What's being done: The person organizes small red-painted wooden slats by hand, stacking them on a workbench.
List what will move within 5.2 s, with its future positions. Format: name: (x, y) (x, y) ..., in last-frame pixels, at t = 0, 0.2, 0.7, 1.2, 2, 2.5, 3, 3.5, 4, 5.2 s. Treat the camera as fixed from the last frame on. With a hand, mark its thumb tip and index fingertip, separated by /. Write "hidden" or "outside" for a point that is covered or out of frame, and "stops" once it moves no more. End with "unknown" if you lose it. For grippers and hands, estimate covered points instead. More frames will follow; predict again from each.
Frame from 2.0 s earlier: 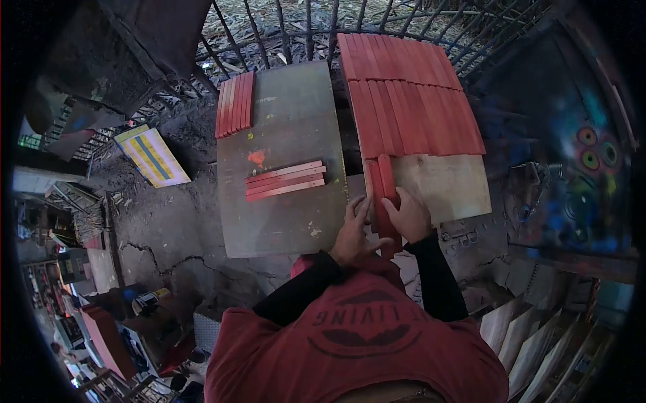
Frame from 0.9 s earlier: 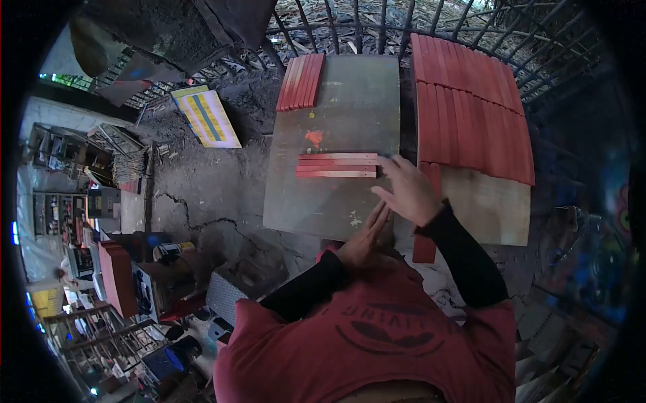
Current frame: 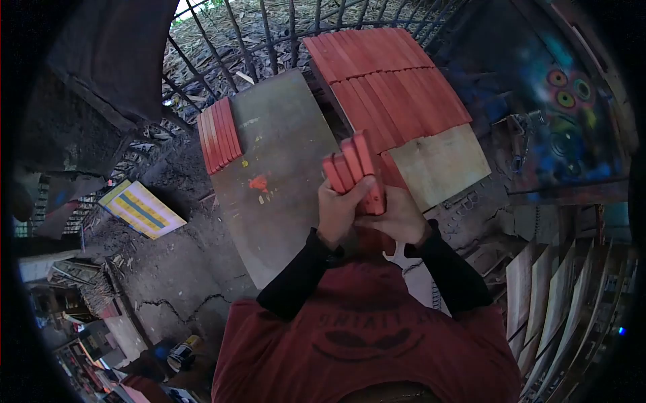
bunch of four red wooden slats: (360, 186) (418, 182) (420, 179) (424, 178) (430, 185) (423, 187) (416, 186) (416, 186) (416, 186) hidden
stack of red wooden slats: (219, 135) (219, 135) (219, 135) (219, 135) (219, 135) (219, 135) (215, 131) (252, 145) (279, 191) (442, 185)
left hand: (365, 179)/(362, 169) (396, 167)/(386, 148) (405, 208)/(379, 180) (406, 211)/(380, 181) (408, 212)/(381, 184) (406, 213)/(379, 184) (241, 134)/(200, 139) (269, 174)/(232, 151) (282, 227)/(244, 209) (438, 148)/(412, 146)
right hand: (359, 221)/(361, 200) (411, 201)/(412, 183) (417, 190)/(423, 173) (422, 185)/(426, 175) (436, 178)/(439, 168) (437, 173)/(433, 164) (469, 172)/(475, 158) (435, 164)/(440, 147) (317, 195)/(308, 157) (426, 200)/(422, 184)

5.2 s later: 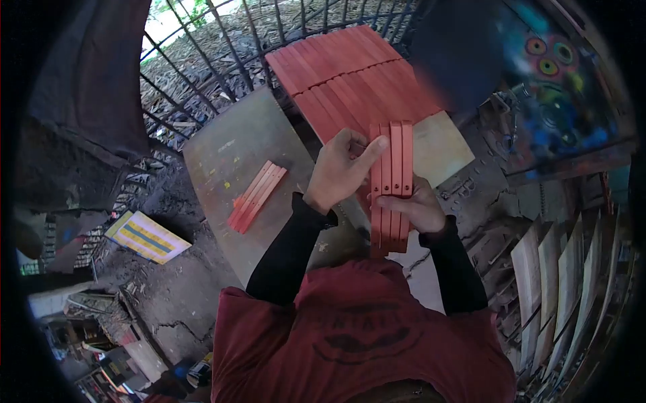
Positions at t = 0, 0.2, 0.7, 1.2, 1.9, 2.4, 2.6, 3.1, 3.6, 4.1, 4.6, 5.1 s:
stack of red wooden slats: (391, 184) (432, 179) (428, 169) (426, 167) (426, 167) (415, 171) (416, 173) (416, 173) hidden hidden hidden hidden
bunch of four red wooden slats: (256, 196) (256, 196) (256, 196) (256, 196) (256, 196) (256, 196) (256, 196) (258, 191) (373, 197) (448, 149) (447, 144) (450, 144)
left hand: (384, 146)/(363, 148) (375, 153)/(373, 159) (378, 218)/(356, 194) (381, 218)/(356, 194) (378, 217)/(356, 195) (375, 215)/(354, 196) (376, 217)/(357, 194) (260, 214)/(246, 201) (365, 217)/(342, 200) (366, 207)/(352, 196) (377, 209)/(359, 196) (378, 210)/(359, 195)
right hand: (383, 201)/(379, 185) (422, 189)/(417, 176) (423, 172)/(429, 157) (425, 168)/(429, 155) (432, 153)/(440, 147) (439, 149)/(438, 140) (436, 147)/(434, 139) (402, 153)/(402, 135) (374, 204)/(368, 190) (449, 154)/(455, 141) (449, 150)/(452, 134) (452, 146)/(456, 137)

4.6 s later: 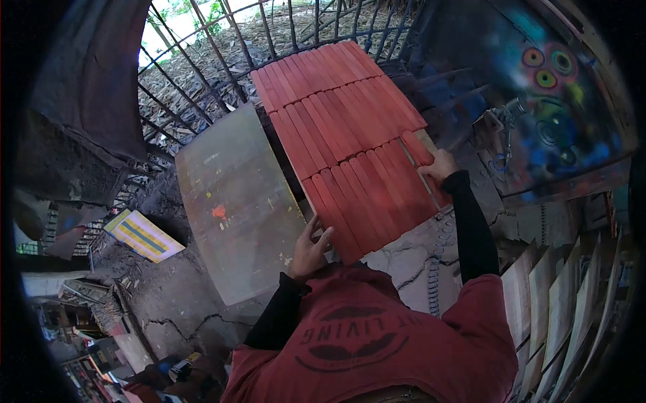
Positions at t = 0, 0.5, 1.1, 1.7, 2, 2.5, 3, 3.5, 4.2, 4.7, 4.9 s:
right hand: (422, 170)/(427, 153) (426, 166)/(432, 156) (428, 157)/(433, 145) (433, 157)/(440, 149) (427, 155)/(431, 148) (485, 194)/(485, 191) unknown

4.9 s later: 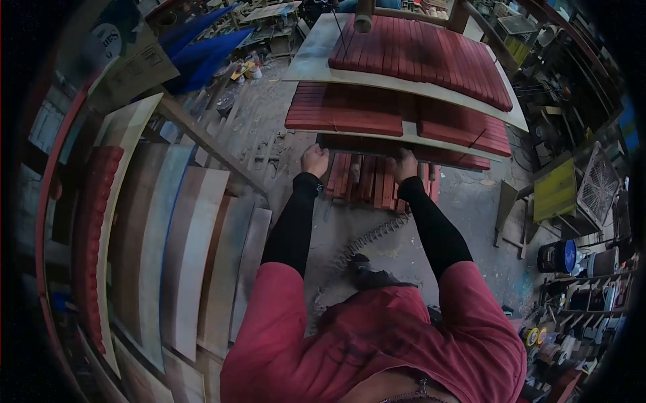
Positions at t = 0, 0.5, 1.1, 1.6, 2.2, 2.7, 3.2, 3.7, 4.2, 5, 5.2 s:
pair of red wooden slats: hidden hidden (397, 167) (337, 344) outside outside outside stops
left hand: (326, 149)/(320, 147) (334, 133)/(327, 125) (317, 171)/(309, 164) (338, 358)/(316, 350) outside outside outside outside outside outside outside
right hand: (390, 158)/(395, 152) (384, 149)/(388, 140) (394, 176)/(402, 170) (342, 344)/(340, 333) outside outside outside outside outside stops

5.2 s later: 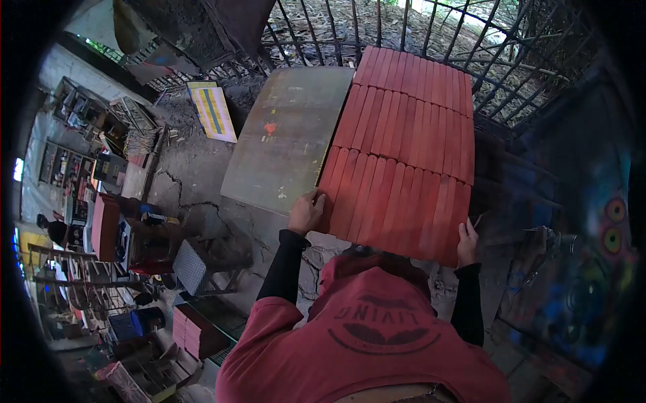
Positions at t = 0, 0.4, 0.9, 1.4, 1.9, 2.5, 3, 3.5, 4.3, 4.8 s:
plywood board covered with red slats: (405, 132) (405, 130) (404, 138) (407, 135) (406, 139) (404, 142) (405, 134) (405, 134) (404, 142) (399, 148)
left hand: (323, 195)/(319, 194) (327, 195)/(320, 193) (335, 130)/(329, 129) (349, 125)/(342, 123) (353, 82)/(343, 81) (361, 69)/(353, 71) (269, 229)/(259, 217) (328, 243)/(346, 228) (360, 245)/(345, 236) (360, 249)/(343, 244)
right hand: (464, 223)/(462, 214) (465, 223)/(464, 215) (490, 167)/(487, 167) (472, 158)/(473, 152) (484, 111)/(481, 116) (477, 95)/(473, 98) (498, 200)/(489, 199) (480, 204)/(464, 199) (428, 46)/(424, 51) (393, 43)/(398, 51)

